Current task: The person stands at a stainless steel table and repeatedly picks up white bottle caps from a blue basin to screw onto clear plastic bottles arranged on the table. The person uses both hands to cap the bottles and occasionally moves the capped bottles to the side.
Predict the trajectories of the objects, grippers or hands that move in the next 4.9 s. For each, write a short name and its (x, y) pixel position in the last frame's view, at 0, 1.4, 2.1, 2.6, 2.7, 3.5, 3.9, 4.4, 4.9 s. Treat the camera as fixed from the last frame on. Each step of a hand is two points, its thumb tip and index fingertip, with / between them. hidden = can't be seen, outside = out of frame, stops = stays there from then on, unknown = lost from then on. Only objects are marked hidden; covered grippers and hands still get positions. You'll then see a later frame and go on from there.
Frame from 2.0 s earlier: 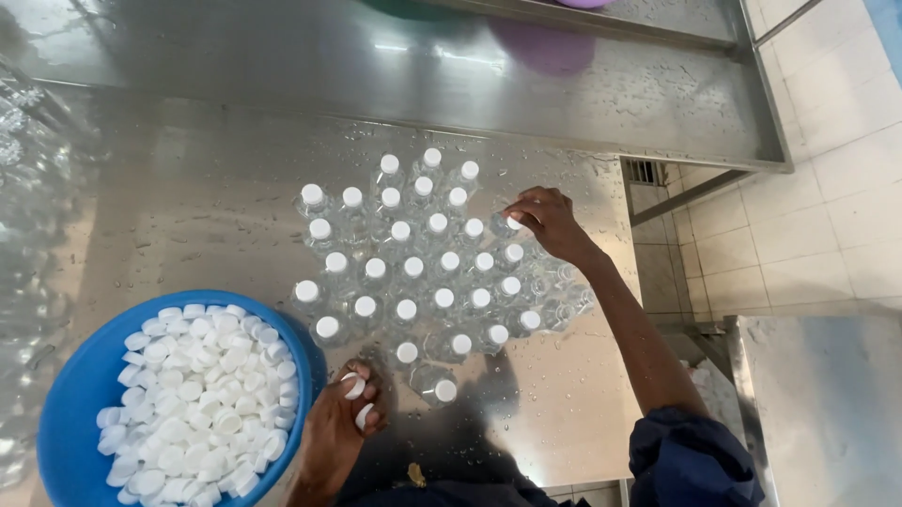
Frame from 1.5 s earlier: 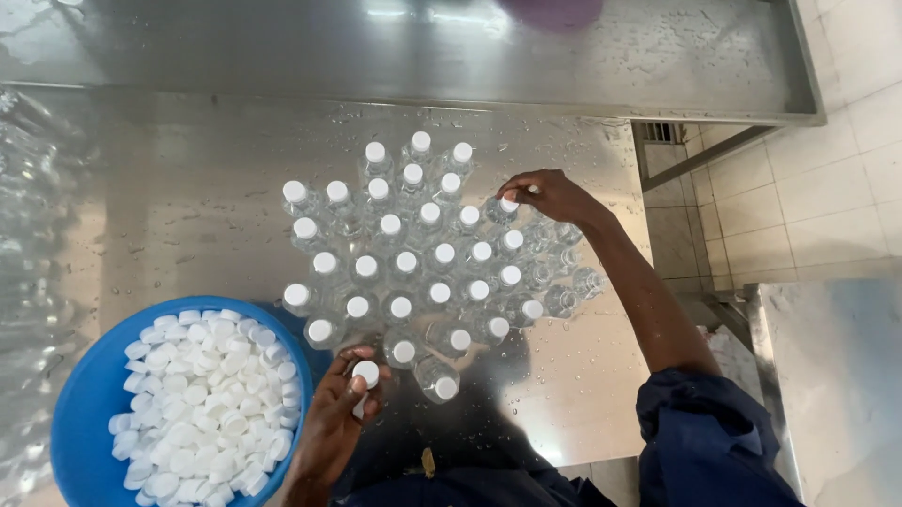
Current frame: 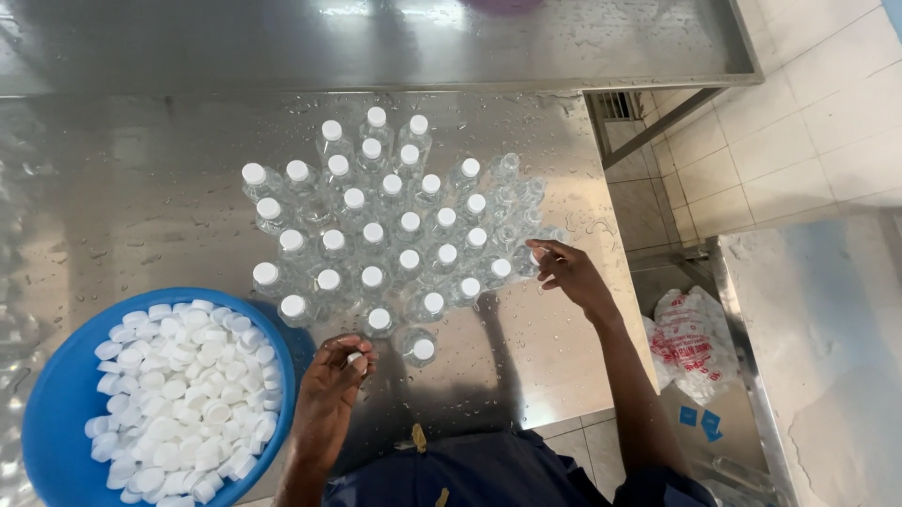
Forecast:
white bottle cap: (358, 362) (445, 336) (520, 231) (522, 234) (518, 233) (507, 231) stops
white bottle cap: hidden hidden hidden hidden hidden (339, 355) (510, 193) (511, 196) (504, 193)
handful of white caps: hidden hidden hidden hidden (187, 397) (329, 413) (272, 421) (296, 376) (352, 337)
left hand: (360, 360)/(356, 342) (426, 390)/(403, 337) (222, 389)/(170, 381) (228, 377)/(204, 374) (206, 380)/(193, 383) (309, 370)/(338, 357) (223, 386)/(254, 388) (254, 338)/(280, 340) (310, 291)/(338, 293)
right hand: (538, 254)/(526, 242) (449, 354)/(431, 331) (520, 234)/(511, 221) (516, 231)/(512, 226) (516, 233)/(511, 221) (339, 371)/(321, 343) (500, 204)/(499, 188) (502, 194)/(501, 192) (451, 268)/(441, 244)

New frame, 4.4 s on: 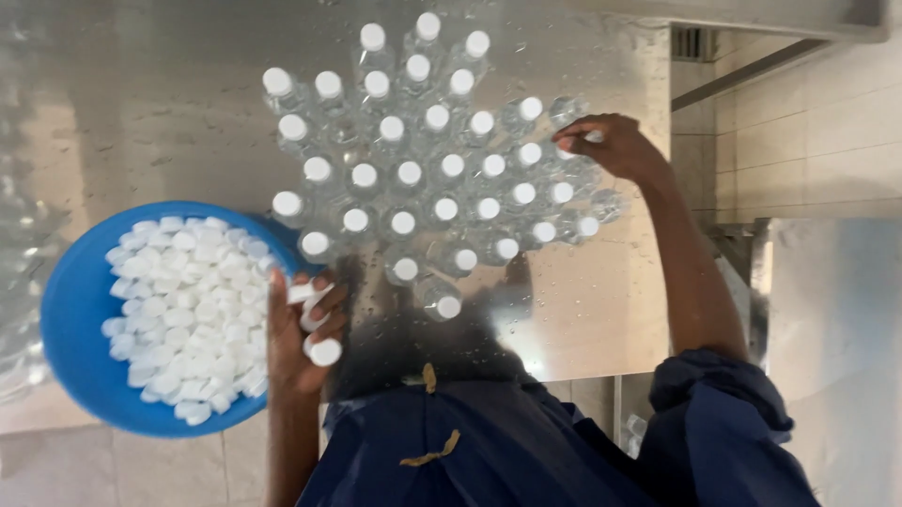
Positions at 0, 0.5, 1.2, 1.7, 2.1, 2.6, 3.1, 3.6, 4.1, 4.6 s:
white bottle cap: hidden (362, 254) (568, 107) (578, 102) stops
white bottle cap: hidden hidden (354, 281) (337, 283) (360, 273) (434, 307) (605, 140) (602, 130) stops
white bottle cap: hidden hidden hidden hidden hidden hidden hidden hidden (408, 282) (488, 311)
handful of white caps: (314, 318) (376, 286) (367, 308) (347, 310) (367, 301) (428, 350) (393, 337) (353, 325) (391, 320) (449, 350)
left hand: (272, 272)/(300, 281) (336, 231)/(366, 238) (328, 255)/(355, 266) (305, 261)/(334, 266) (332, 252)/(361, 256) (399, 271)/(441, 292) (402, 295)/(403, 294) (352, 283)/(353, 285) (406, 287)/(417, 246) (474, 303)/(483, 268)
right hand: (558, 143)/(556, 140) (492, 225)/(485, 198) (557, 118)/(563, 88) (570, 99)/(570, 100) (573, 107)/(563, 94) (440, 327)/(420, 281) (589, 151)/(600, 126) (599, 129)/(591, 120) (586, 134)/(583, 127) (478, 342)/(464, 296)

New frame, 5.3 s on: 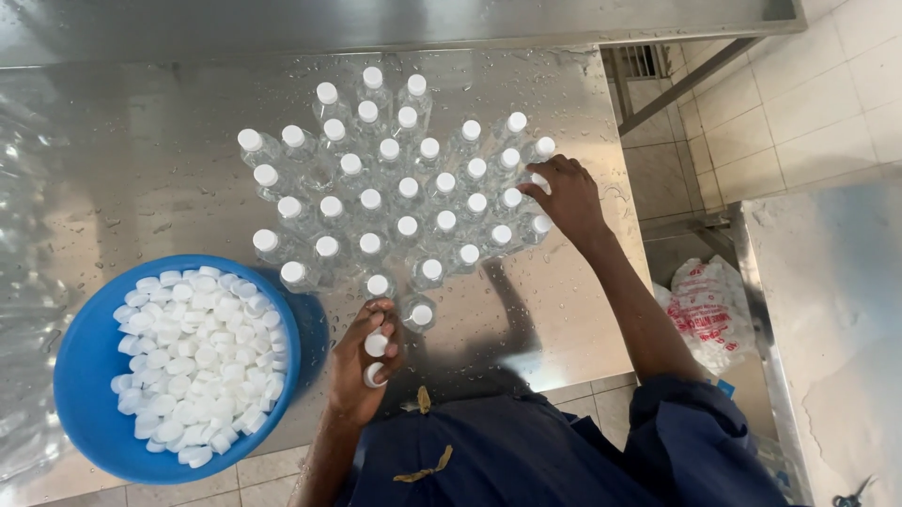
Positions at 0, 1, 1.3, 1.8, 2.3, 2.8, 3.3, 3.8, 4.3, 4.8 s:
blue basin of white caps: (178, 369) (178, 369) (178, 369) (178, 369) (190, 354) (268, 402) (438, 427) (588, 333) (564, 299) (564, 299)
clear plastic bottle: (306, 276) (306, 276) (306, 276) (306, 276) (306, 276) (306, 276) (306, 276) (306, 276) (311, 282) (208, 400)
white bottle cap: (376, 344) (414, 313) (475, 286) (565, 198) (565, 195) (569, 199) (569, 199) (569, 199) (569, 199) hidden
handful of white caps: (374, 372) (395, 366) (396, 381) hidden hidden hidden hidden hidden hidden hidden
left hand: (379, 316)/(387, 308) (392, 299)/(410, 305) (395, 312)/(416, 318) (166, 359)/(126, 360) (191, 432)/(164, 432) (292, 488)/(262, 479) outside/(368, 471) (405, 399)/(383, 361) (335, 282)/(295, 262) (243, 424)/(230, 359)
right hand: (520, 185)/(530, 168) (454, 287)/(453, 251) (460, 305)/(463, 269) (554, 203)/(559, 183) (560, 186)/(556, 187) (569, 263)/(562, 267) (501, 475)/(508, 446) (585, 421)/(582, 397) (428, 393)/(421, 374) (296, 372)/(225, 375)

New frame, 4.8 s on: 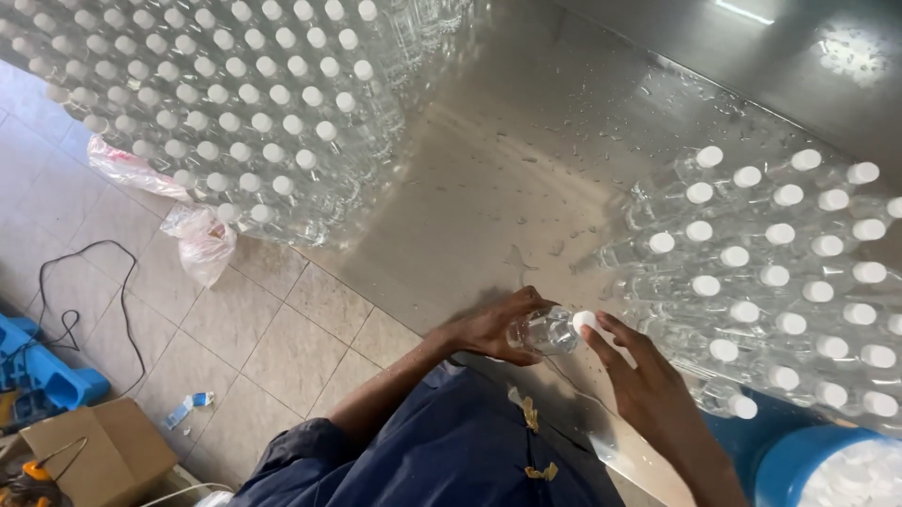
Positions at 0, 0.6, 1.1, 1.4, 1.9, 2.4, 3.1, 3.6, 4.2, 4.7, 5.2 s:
clear plastic bottle: (547, 332) (439, 322) (517, 318) (501, 190) (408, 102) (416, 107) hidden hidden hidden hidden hidden
clear plastic bottle: (669, 208) (669, 208) (669, 208) (669, 208) (669, 208) (669, 208) (627, 207) (467, 272) (461, 264) (458, 269) (425, 291)
left hand: (536, 363)/(557, 308) (422, 328)/(484, 335) (518, 320)/(549, 311) (501, 199)/(496, 168) (425, 99)/(389, 87) (431, 133)/(447, 115) (481, 190)/(491, 177) (484, 281)/(496, 265) (481, 261)/(487, 256) (467, 279)/(496, 264) (408, 304)/(433, 328)
right hand: (620, 367)/(585, 329) (499, 338)/(521, 326) (559, 335)/(561, 367) (594, 282)/(562, 327) (537, 271)/(527, 285) (548, 256)/(542, 265) (644, 192)/(668, 195) (552, 239)/(565, 244) (520, 258)/(523, 244) (520, 249)/(507, 226) (461, 305)/(480, 275)

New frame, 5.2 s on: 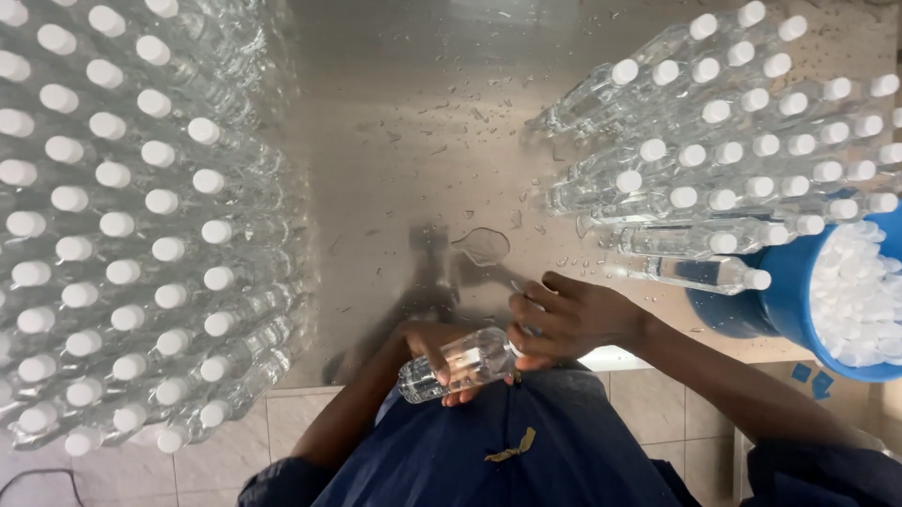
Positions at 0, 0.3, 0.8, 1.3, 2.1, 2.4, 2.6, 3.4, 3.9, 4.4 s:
clear plastic bottle: (459, 365) (480, 335) (401, 171) (301, 106) hidden hidden hidden hidden hidden hidden
clear plastic bottle: (579, 104) (579, 104) (579, 104) (579, 104) (587, 105) (526, 173) (503, 254) (468, 292) (457, 349) (476, 336)
left hand: (449, 385)/(483, 385) (495, 348)/(512, 304) (434, 182)/(401, 145) (355, 132)/(314, 133) (363, 174)/(356, 154) (499, 261)/(472, 202) (514, 294)/(499, 228) (485, 301)/(485, 279) (457, 366)/(489, 352) (488, 366)/(498, 310)
right hand: (521, 372)/(513, 326) (543, 287)/(547, 301) (582, 245)/(575, 290) (536, 266)/(531, 291) (607, 88)/(624, 64) (538, 176)/(554, 159) (519, 239)/(529, 221) (519, 264)/(512, 234) (526, 321)/(514, 294) (540, 283)/(574, 327)

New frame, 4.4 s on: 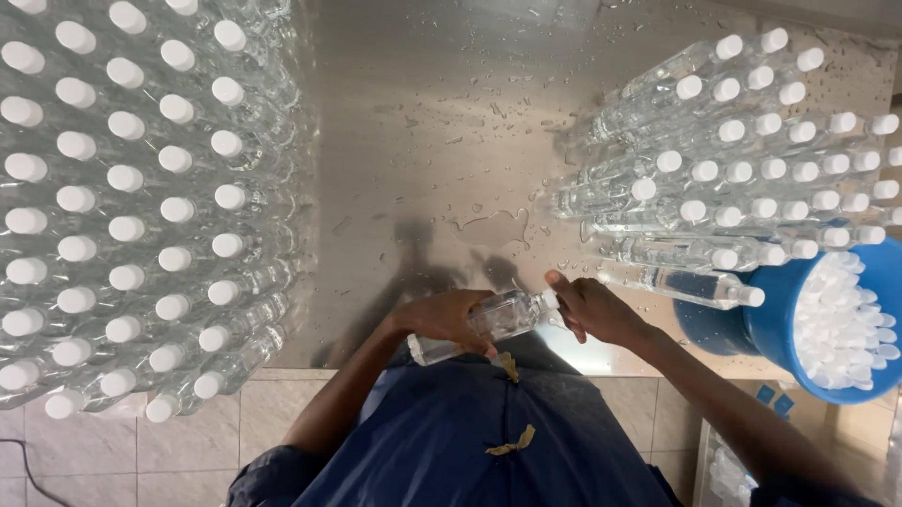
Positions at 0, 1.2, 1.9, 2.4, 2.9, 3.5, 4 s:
clear plastic bottle: (479, 325) (460, 181) (313, 31) (310, 34) hidden hidden hidden
clear plastic bottle: (598, 199) (598, 199) (598, 199) (598, 199) (598, 199) (561, 220) (494, 310)
left hand: (491, 356)/(500, 303) (468, 199)/(471, 161) (347, 43)/(282, 36) (356, 67)/(361, 55) (311, 89)/(305, 67) (541, 265)/(533, 206) (488, 337)/(506, 309)
right hand: (549, 278)/(577, 325) (573, 246)/(562, 299) (548, 271)/(547, 303) (545, 275)/(546, 305) (607, 234)/(605, 238) (583, 221)/(605, 216) (565, 310)/(567, 287)

